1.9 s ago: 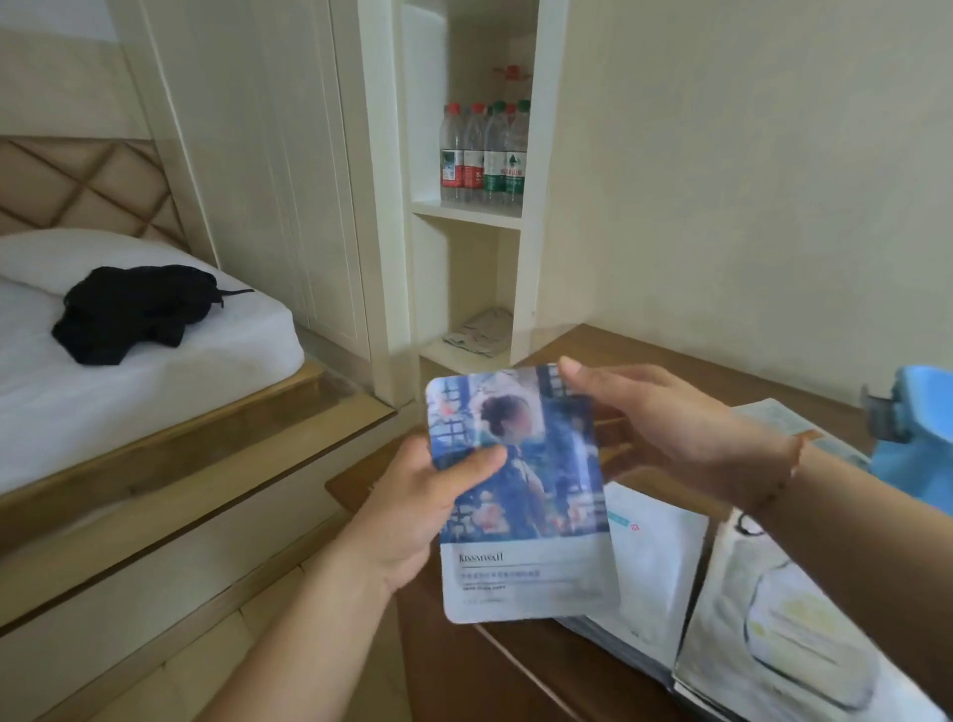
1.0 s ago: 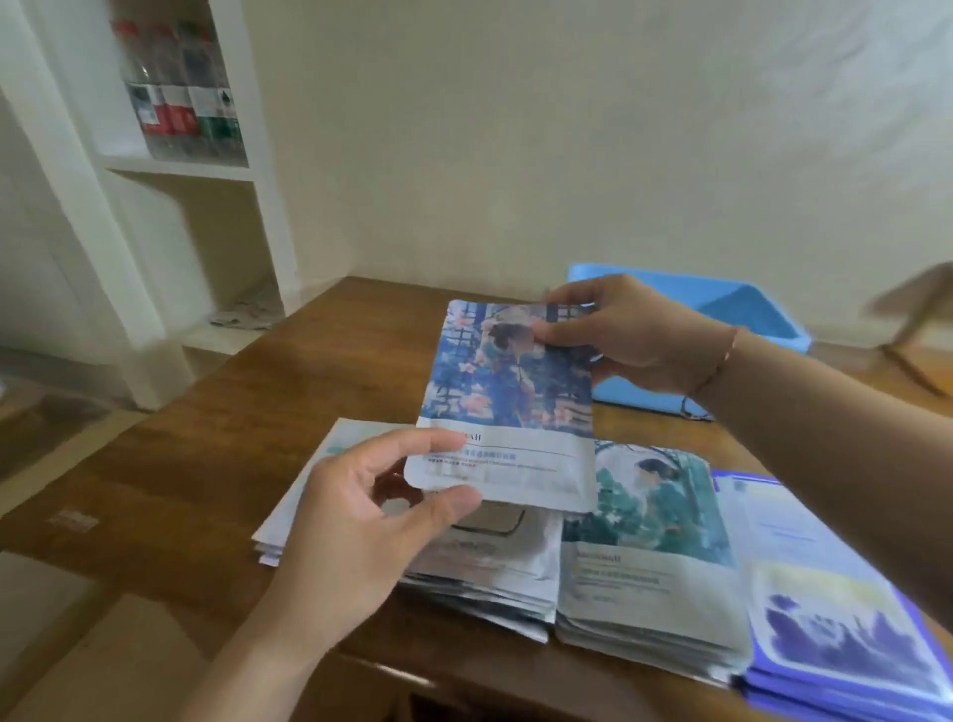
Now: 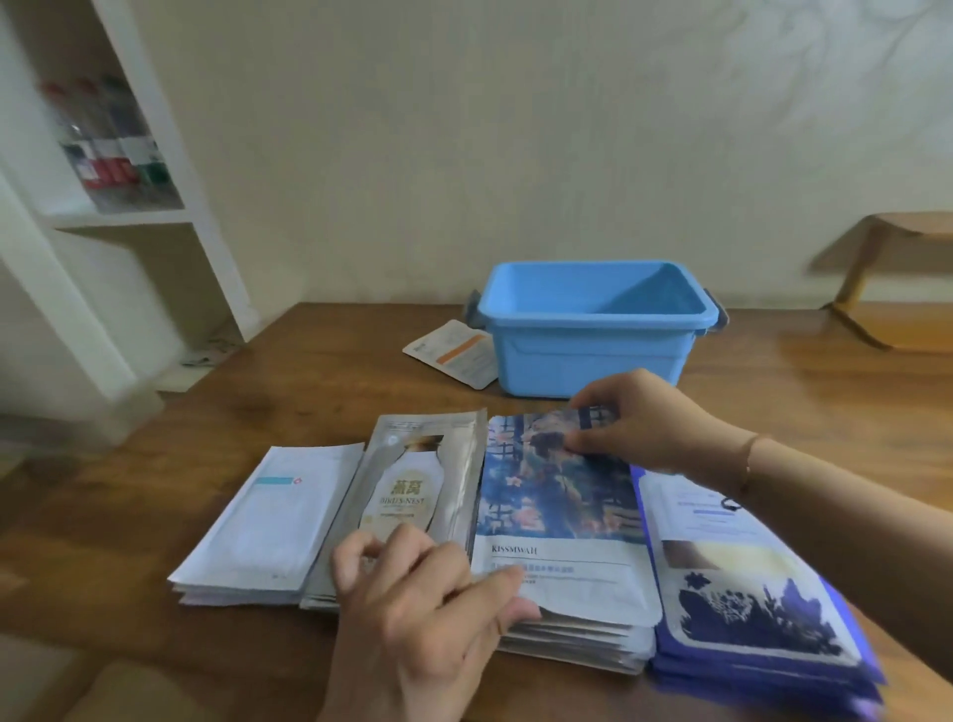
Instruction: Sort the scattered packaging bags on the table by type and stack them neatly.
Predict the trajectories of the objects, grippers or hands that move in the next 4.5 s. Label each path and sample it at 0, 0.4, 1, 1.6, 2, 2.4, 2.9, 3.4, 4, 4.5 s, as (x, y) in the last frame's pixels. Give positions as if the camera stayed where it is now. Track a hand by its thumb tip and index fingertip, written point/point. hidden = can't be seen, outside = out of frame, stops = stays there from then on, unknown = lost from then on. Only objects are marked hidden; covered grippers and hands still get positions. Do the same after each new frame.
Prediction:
orange illustrated mask packet: (454, 353) (454, 353) (454, 353) (448, 351) (373, 383) (299, 356) (299, 342) (574, 485) (564, 533) (564, 533)
left hand: (533, 592)/(515, 576) (556, 625)/(546, 597) (488, 435)/(488, 422) (468, 388)/(467, 386) (330, 404)/(337, 409) (251, 362)/(252, 348) (259, 388)/(243, 329) (535, 573)/(527, 523) (456, 588)/(435, 522) (277, 617)/(292, 501)
right hand: (559, 440)/(567, 421) (531, 491)/(529, 425) (541, 441)/(526, 372) (507, 370)/(507, 368) (369, 393)/(375, 357) (337, 348)/(335, 358) (330, 305)/(343, 302) (578, 421)/(570, 386) (573, 440)/(579, 396) (542, 563)/(520, 461)

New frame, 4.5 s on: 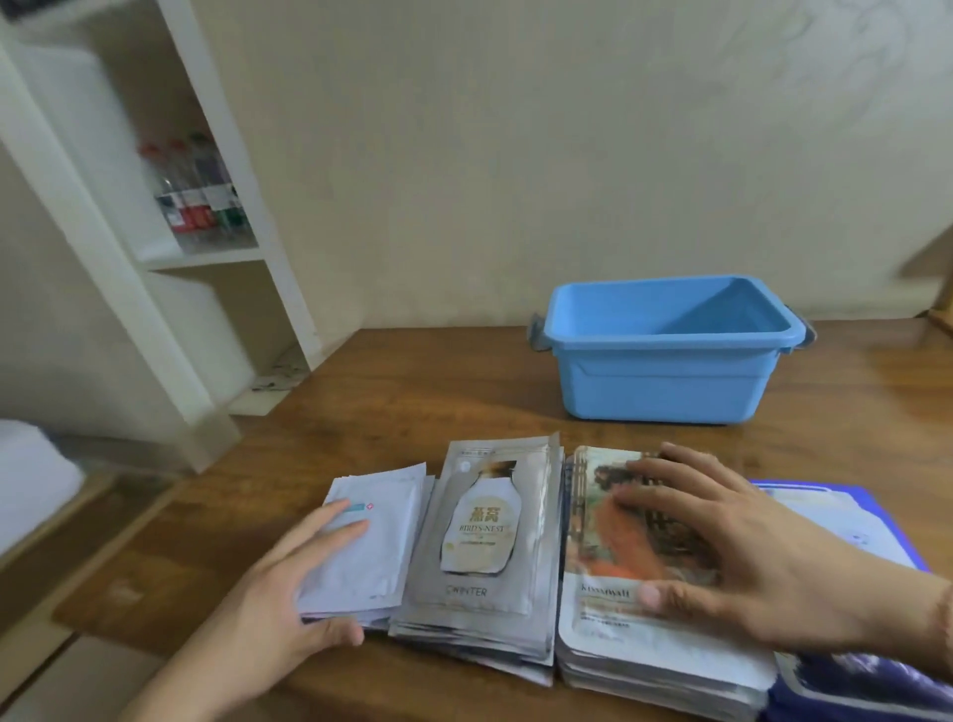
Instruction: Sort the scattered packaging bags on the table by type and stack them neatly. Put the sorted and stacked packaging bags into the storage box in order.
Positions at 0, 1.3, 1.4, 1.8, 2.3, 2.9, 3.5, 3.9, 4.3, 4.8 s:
stack of purple mask packets: (856, 595) (856, 595) (871, 618) (837, 607) (848, 586) (944, 524) outside outside outside outside
left hand: (370, 644)/(374, 527) (818, 485)/(776, 422) (819, 510)/(771, 469) (817, 552)/(779, 512) (823, 508)/(780, 505) (854, 468)/(860, 465) (844, 421)/(868, 424) outside outside/(926, 342) (950, 366)/(921, 337)
right hand: (640, 600)/(602, 490) outside/(914, 614) outside/(917, 620) unknown

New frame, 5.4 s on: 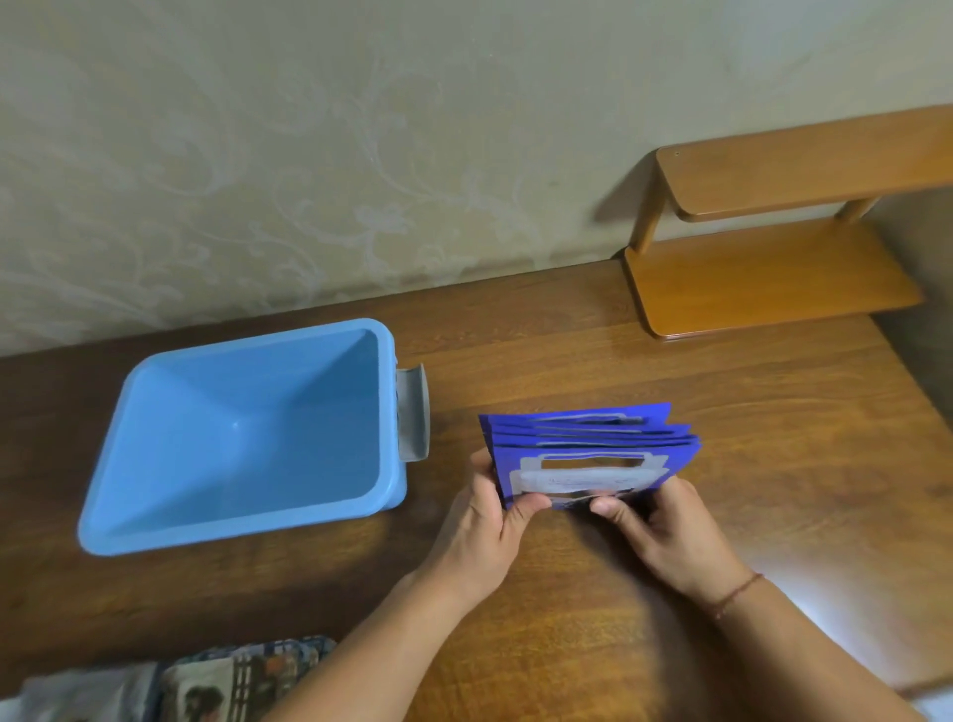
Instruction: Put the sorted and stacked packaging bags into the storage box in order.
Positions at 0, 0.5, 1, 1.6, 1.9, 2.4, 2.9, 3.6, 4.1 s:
stack of purple mask packets: (587, 459) (516, 326) (269, 401) (262, 454) (290, 467) (297, 470) (292, 473) (257, 476) (263, 470)
left hand: (541, 477)/(509, 449) (492, 389)/(440, 334) (146, 403)/(145, 351) (142, 444)/(157, 387) (206, 472)/(234, 438) (261, 503)/(291, 425) (284, 508)/(300, 415) (246, 496)/(270, 402) outside
right hand: (596, 488)/(591, 468) (552, 412)/(552, 356) (309, 391)/(309, 361) (310, 428)/(304, 407) (338, 448)/(364, 429) (325, 466)/(319, 467) (310, 472)/(336, 448) (312, 448)/(311, 449) (260, 704)/(308, 625)

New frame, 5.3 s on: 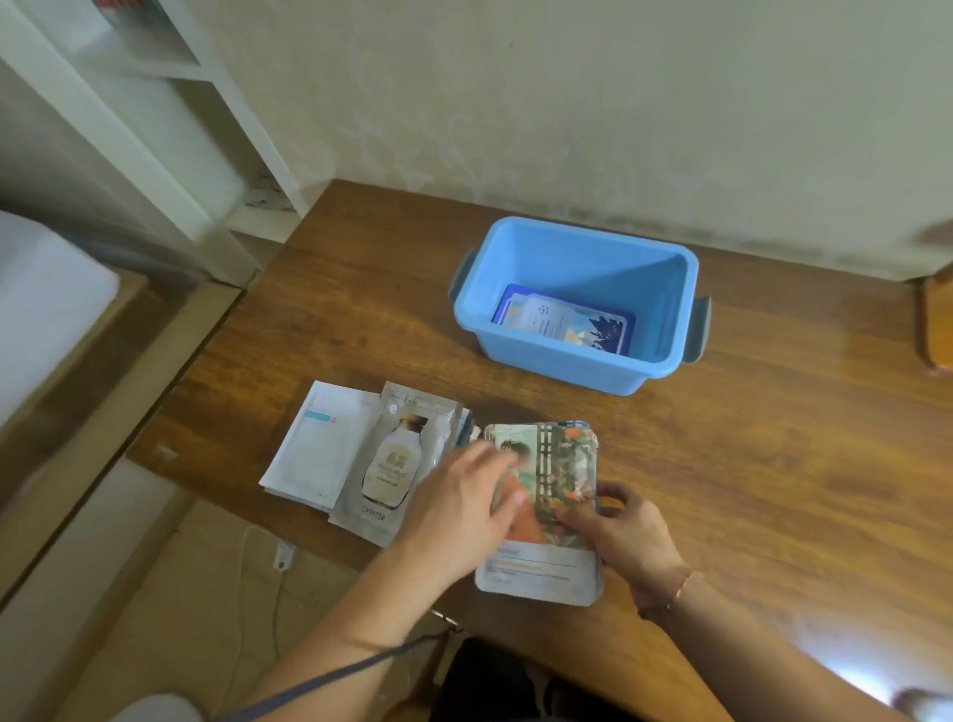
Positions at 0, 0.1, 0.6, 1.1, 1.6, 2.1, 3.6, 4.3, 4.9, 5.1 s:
stack of illustrated mask packets: (539, 512) (576, 511) (597, 505) (599, 528) (612, 544) (633, 503) (572, 360) (564, 369) (551, 361) (553, 357)
left hand: (525, 484)/(526, 449) (561, 451)/(547, 399) (592, 434)/(573, 438) (580, 439)/(569, 450) (594, 458)/(590, 438) (584, 445)/(579, 415) (521, 310)/(507, 243) (543, 345)/(590, 269) (535, 350)/(590, 268) (540, 344)/(585, 257)
right hand: (556, 512)/(583, 493) (591, 508)/(611, 484) (722, 509)/(726, 497) (659, 520)/(658, 521) (650, 532)/(688, 532) (697, 479)/(719, 437) (601, 312)/(601, 327) (597, 297)/(596, 315) (598, 282)/(584, 291) (593, 265)/(572, 293)

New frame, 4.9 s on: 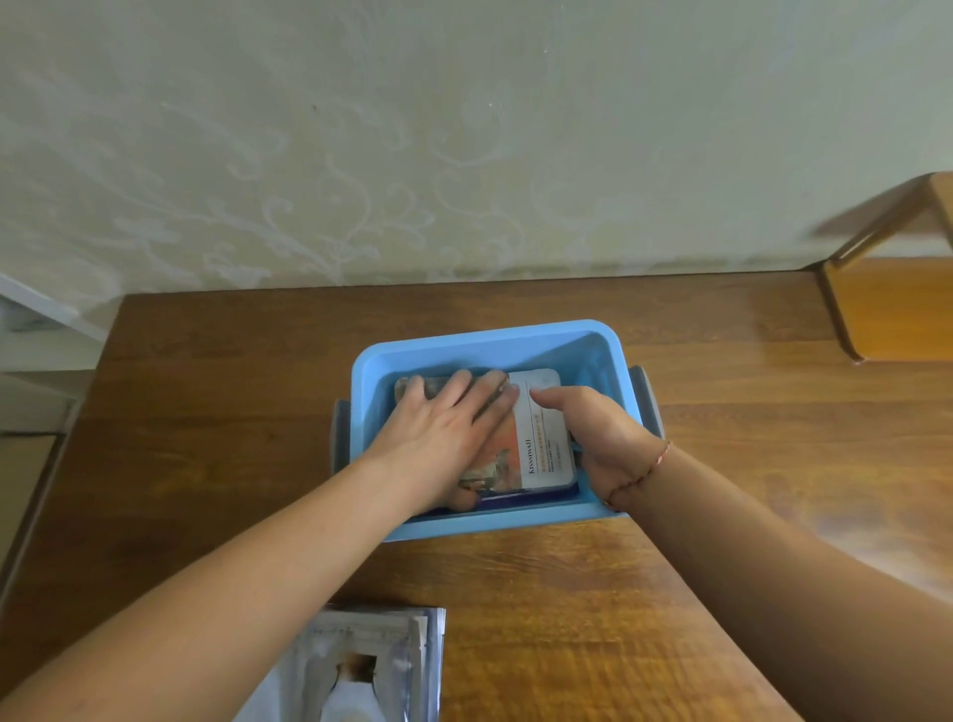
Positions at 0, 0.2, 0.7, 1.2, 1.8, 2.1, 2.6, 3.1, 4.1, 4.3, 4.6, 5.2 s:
stack of illustrated mask packets: (488, 438) (489, 436) (477, 439) (470, 441) (487, 442) (482, 444) (487, 451) (481, 452) (471, 455) stops
blue plastic storage box: (494, 429) (494, 429) (493, 430) (503, 428) (494, 432) (494, 432) (494, 432) (494, 432) (486, 436) (485, 441) (480, 441) (477, 441)
left hand: (483, 491)/(517, 371) (492, 499)/(510, 365) (377, 409)/(378, 369) (376, 404)/(382, 373) (469, 406)/(469, 373) (493, 400)/(463, 407) (508, 423)/(475, 411) (510, 446)/(489, 388) (379, 427)/(346, 375) (368, 415)/(336, 388) (360, 414)/(355, 393) (371, 397)/(333, 359)
right hand: (534, 391)/(522, 408) (523, 374)/(505, 407) (532, 371)/(519, 402) (510, 387)/(509, 417) (508, 395)/(530, 401) (531, 393)/(535, 410) (519, 447)/(538, 411) (495, 460)/(515, 378) (465, 450)/(479, 406) (504, 407)/(507, 354) (531, 385)/(522, 413) (524, 397)/(518, 422)

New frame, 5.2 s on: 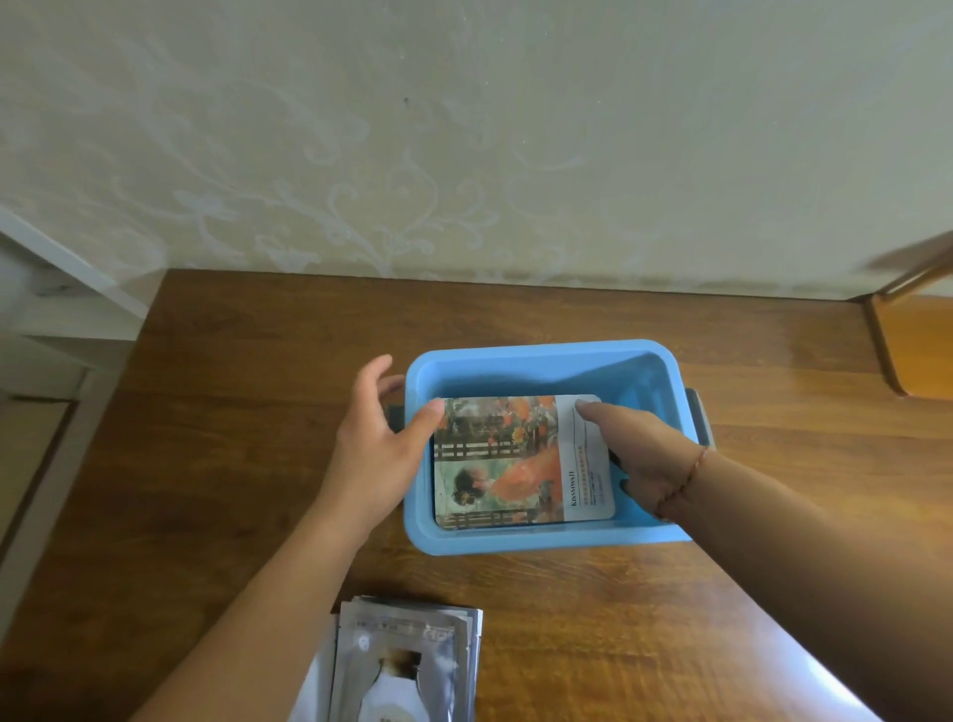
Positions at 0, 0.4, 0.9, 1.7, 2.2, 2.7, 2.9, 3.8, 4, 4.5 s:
stack of illustrated mask packets: (523, 462) (520, 462) (543, 474) (545, 463) (545, 463) (545, 463) (545, 463) (545, 463) (545, 463) hidden
stack of silver mask packets: (405, 665) (405, 665) (405, 665) (405, 665) (420, 684) (447, 678) (520, 677) (582, 717) (592, 619) (555, 446)
blue plastic storage box: (548, 447) (548, 446) (582, 466) stops
left hand: (437, 393)/(396, 351) (462, 432)/(421, 371) (470, 409)/(443, 378) outside/(333, 692) outside/(343, 665) (396, 709)/(377, 670) (463, 674)/(414, 578) outside/(541, 697) (564, 690)/(541, 583) (532, 438)/(493, 391)
right hand: (581, 405)/(574, 430) (574, 409)/(568, 432) (602, 452)/(590, 463) outside/(456, 720) outside/(439, 711) outside/(458, 670) (507, 717)/(488, 649) outside/(639, 627) (709, 674)/(697, 523) (613, 422)/(628, 406)

